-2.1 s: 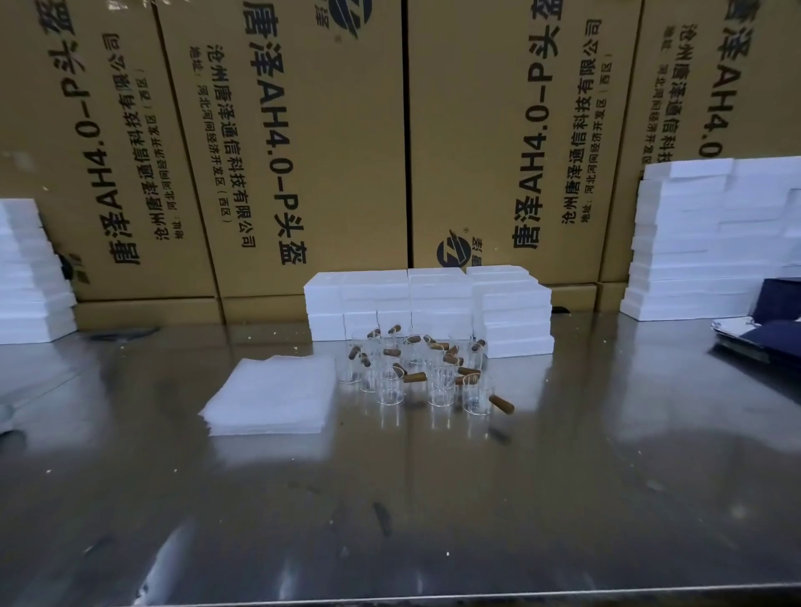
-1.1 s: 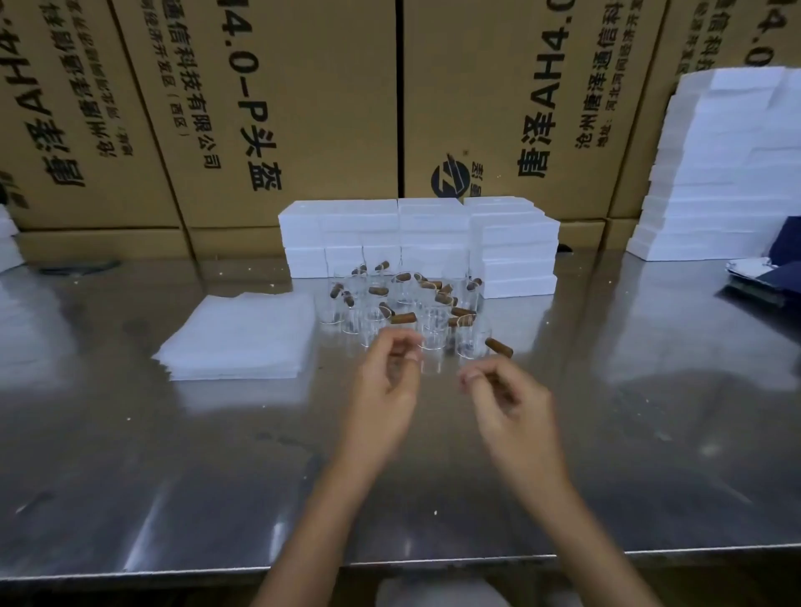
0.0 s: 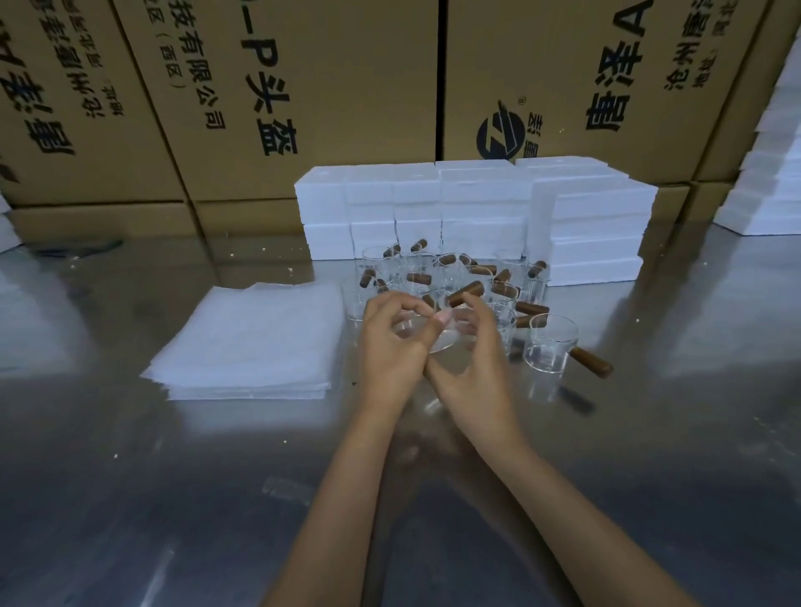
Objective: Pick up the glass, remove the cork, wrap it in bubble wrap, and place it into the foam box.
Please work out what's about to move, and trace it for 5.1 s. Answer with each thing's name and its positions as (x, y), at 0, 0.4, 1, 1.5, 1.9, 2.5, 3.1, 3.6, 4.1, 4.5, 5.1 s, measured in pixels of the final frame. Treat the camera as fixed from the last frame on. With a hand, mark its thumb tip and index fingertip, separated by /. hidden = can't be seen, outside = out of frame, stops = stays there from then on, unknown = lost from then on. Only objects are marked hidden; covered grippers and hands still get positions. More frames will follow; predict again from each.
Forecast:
glass cup with wooden handle: (428, 330) (483, 293) (455, 307) (471, 314) (453, 310) (462, 319) (457, 312) (453, 308) (471, 299) (468, 298) (506, 260)
bubble wrap pouch: (253, 334) (253, 334) (253, 334) (253, 334) (253, 334) (253, 334) (253, 334) (253, 334) (253, 334) (251, 321) (360, 333)
left hand: (446, 314)/(433, 315) (426, 329)/(417, 275) (464, 332)/(447, 279) (463, 343)/(455, 277) (450, 330)/(436, 271) (455, 346)/(442, 285) (457, 340)/(434, 278) (480, 329)/(436, 292) (306, 280)/(313, 265) (280, 303)/(282, 306) (375, 299)/(384, 302)
right hand: (418, 351)/(460, 297) (491, 305)/(469, 296) (449, 316)/(458, 293) (486, 305)/(444, 313) (438, 329)/(460, 302) (499, 293)/(495, 316) (492, 314)/(489, 312) (484, 310)/(469, 342) (483, 323)/(476, 339) (481, 318)/(476, 337) (516, 286)/(489, 305)

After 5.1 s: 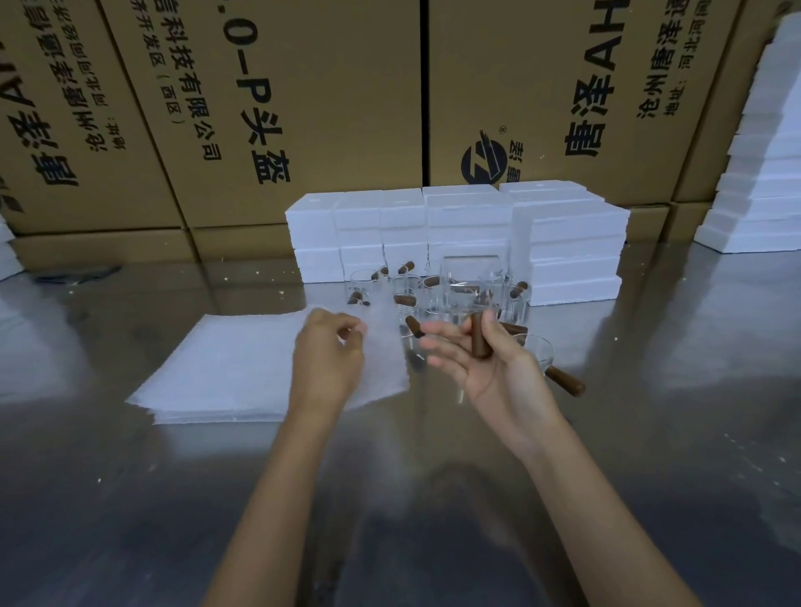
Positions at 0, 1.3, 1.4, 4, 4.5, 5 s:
glass cup with wooden handle: (472, 287) (435, 323) (411, 368) (412, 351) (409, 368) (403, 350)
bubble wrap pouch: (338, 357) (380, 401) (381, 401) (444, 381) (421, 361) (417, 315)
left hand: (355, 323)/(364, 326) (378, 367)/(386, 365) (372, 361)/(382, 360) (398, 321)/(385, 303) (389, 328)/(395, 324) (376, 331)/(386, 316)
right hand: (483, 310)/(459, 329) (455, 347)/(447, 367) (444, 370)/(445, 392) unknown

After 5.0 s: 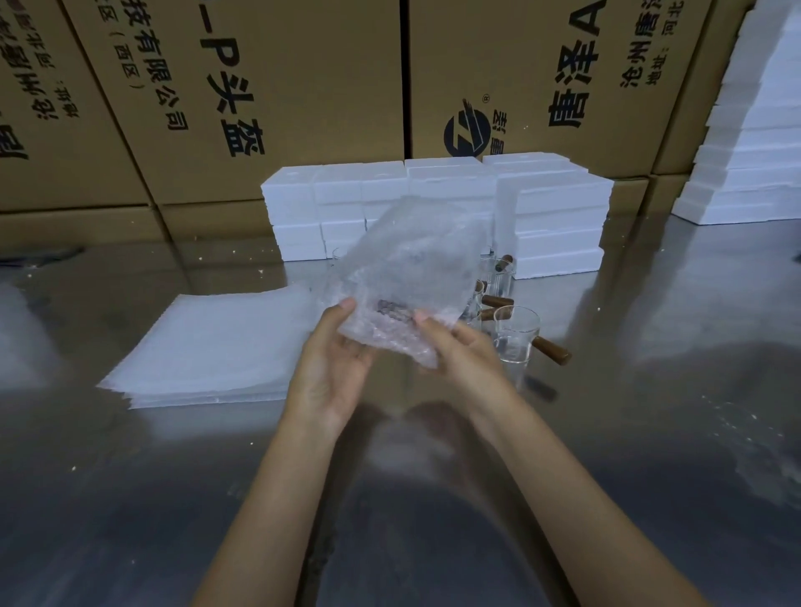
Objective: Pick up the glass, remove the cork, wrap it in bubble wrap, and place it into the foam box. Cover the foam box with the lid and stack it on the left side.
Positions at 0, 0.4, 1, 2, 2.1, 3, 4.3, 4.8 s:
glass cup with wooden handle: (390, 323) (417, 353) (408, 369) (411, 366) (414, 366) hidden (399, 382) (410, 370)
bubble wrap pouch: (407, 282) (422, 331) (409, 354) (412, 360) (416, 359) hidden (399, 374) (419, 369)
white foam box lid: (559, 194) (559, 194) (559, 194) (559, 194) (559, 194) (553, 195) (552, 347) (498, 298)
white foam box base: (561, 221) (561, 221) (561, 221) (561, 221) (561, 221) (551, 222) (544, 433) (544, 433)
left hand: (362, 304)/(372, 289) (427, 384)/(405, 336) (401, 352)/(408, 338) (400, 357)/(406, 378) (393, 350)/(401, 354) (515, 222)/(499, 194) (467, 387)/(473, 331) (448, 345)/(421, 305)
right hand: (411, 314)/(405, 321) (446, 323)/(446, 340) (413, 346)/(413, 325) (422, 353)/(405, 369) (424, 349)/(411, 343) (588, 212)/(586, 189) (635, 409)/(641, 320) (565, 330)/(563, 303)

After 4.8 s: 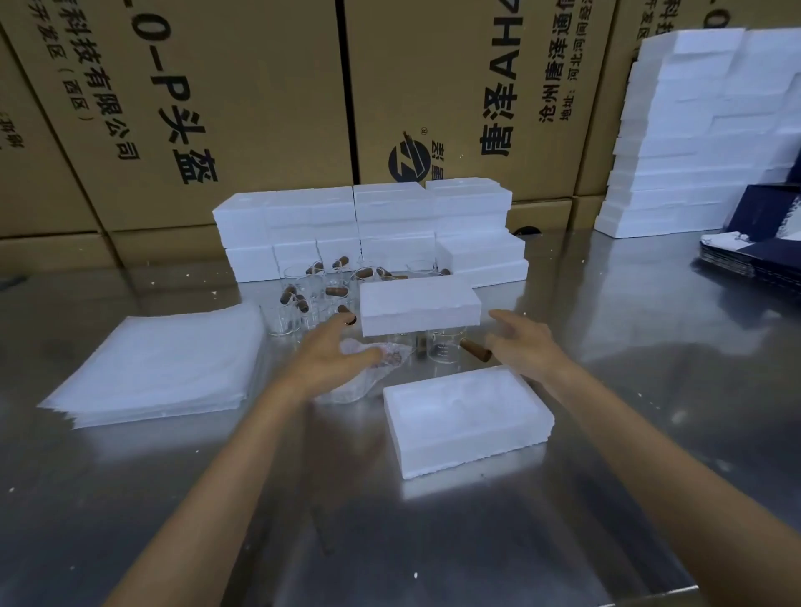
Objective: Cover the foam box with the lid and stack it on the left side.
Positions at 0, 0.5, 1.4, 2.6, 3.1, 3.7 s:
glass cup with wooden handle: (350, 374) (340, 347) (392, 392) hidden hidden hidden
bubble wrap pouch: (359, 373) (350, 344) (402, 391) hidden hidden hidden
white foam box lid: (419, 304) (419, 304) (419, 304) (400, 369) (407, 374) (410, 376)
white foam box base: (466, 421) (438, 435) (420, 424) stops
left hand: (383, 349)/(361, 315) (361, 350)/(341, 310) (396, 400)/(390, 352) (329, 354)/(358, 352) (341, 365)/(345, 349) (354, 376)/(349, 357)
right hand: (485, 330)/(486, 307) (488, 466)/(487, 402) (466, 392)/(439, 375) (408, 414)/(406, 341) (414, 411)/(407, 342) (415, 416)/(409, 349)

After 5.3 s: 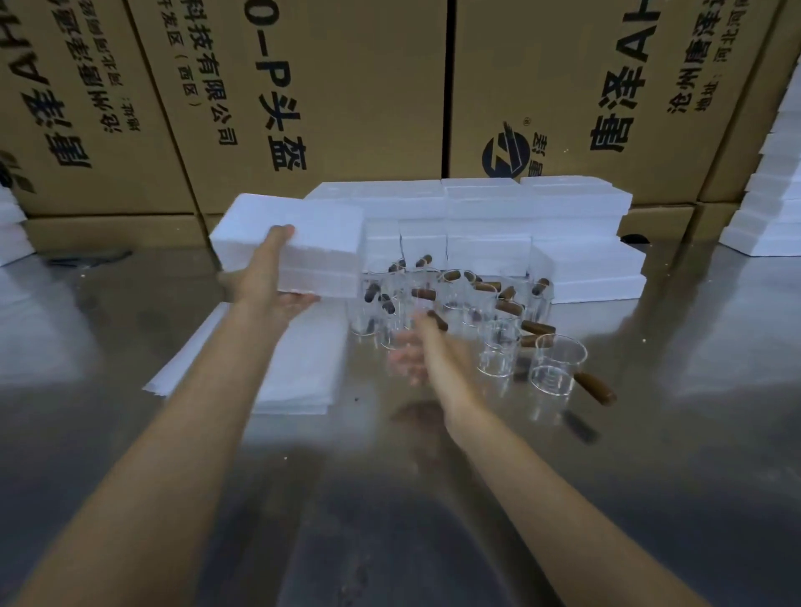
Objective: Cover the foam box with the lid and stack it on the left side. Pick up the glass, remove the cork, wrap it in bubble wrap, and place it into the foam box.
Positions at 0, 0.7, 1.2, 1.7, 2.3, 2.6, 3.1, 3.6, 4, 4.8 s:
white foam box lid: (293, 233) (254, 255) (232, 267) stops
white foam box base: (295, 272) (259, 286) (235, 295) stops
white foam box lid: (591, 259) (591, 259) (591, 259) (591, 259) (615, 263) (654, 244) (516, 366) (642, 389) (573, 324) (460, 386)
white foam box base: (595, 289) (595, 289) (595, 289) (595, 289) (612, 294) (644, 282) (532, 436) (665, 464) (655, 410) (642, 402)
glass cup with wooden handle: (556, 365) (556, 365) (556, 365) (556, 365) (556, 365) (556, 365) hidden hidden hidden (581, 338)
right hand: (411, 312)/(393, 339) (403, 351)/(397, 370) (412, 331)/(401, 363) (637, 285)/(659, 280) (645, 294)/(646, 270) (683, 293)/(680, 253) (583, 436)/(567, 361) (686, 441)/(679, 399) (665, 418)/(670, 383) (550, 334)/(581, 335)

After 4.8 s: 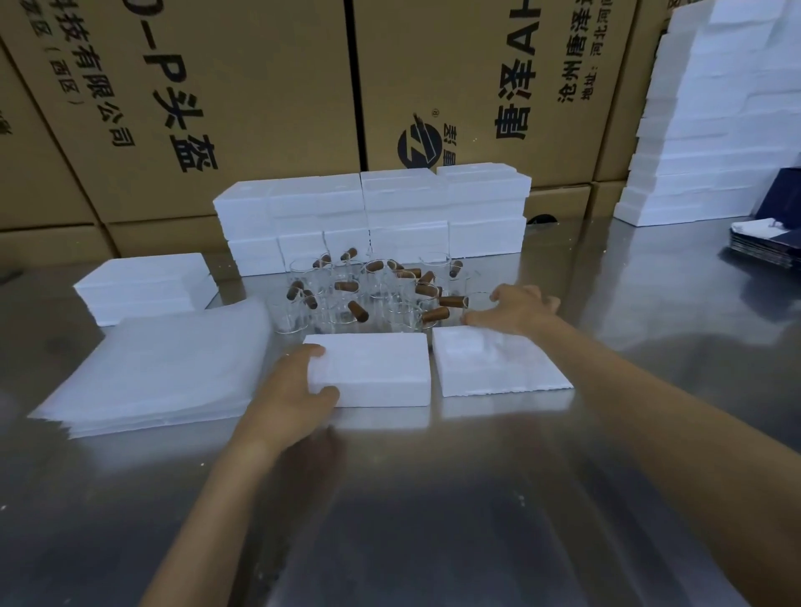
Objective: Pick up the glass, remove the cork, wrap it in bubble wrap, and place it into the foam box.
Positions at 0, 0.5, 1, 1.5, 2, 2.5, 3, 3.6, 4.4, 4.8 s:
white foam box lid: (368, 368) (349, 374) stops
glass cup with wooden handle: (486, 312) (392, 302) (346, 299) (379, 304) (392, 304) (373, 310) (367, 319) (366, 316) (357, 318) (399, 293)
left hand: (328, 386)/(323, 346) (410, 344)/(384, 256) (367, 320)/(336, 264) (372, 334)/(360, 275) (395, 334)/(351, 270) (376, 336)/(356, 283) (372, 342)/(347, 287) (377, 342)/(346, 285) (388, 328)/(347, 297) (213, 351)/(207, 347)
right hand: (462, 312)/(492, 309) (386, 290)/(382, 266) (326, 325)/(368, 285) (397, 302)/(364, 311) (395, 310)/(380, 315) (362, 326)/(394, 297) (419, 288)/(410, 303) (412, 319)/(403, 311) (391, 326)/(383, 362) (429, 308)/(409, 330)

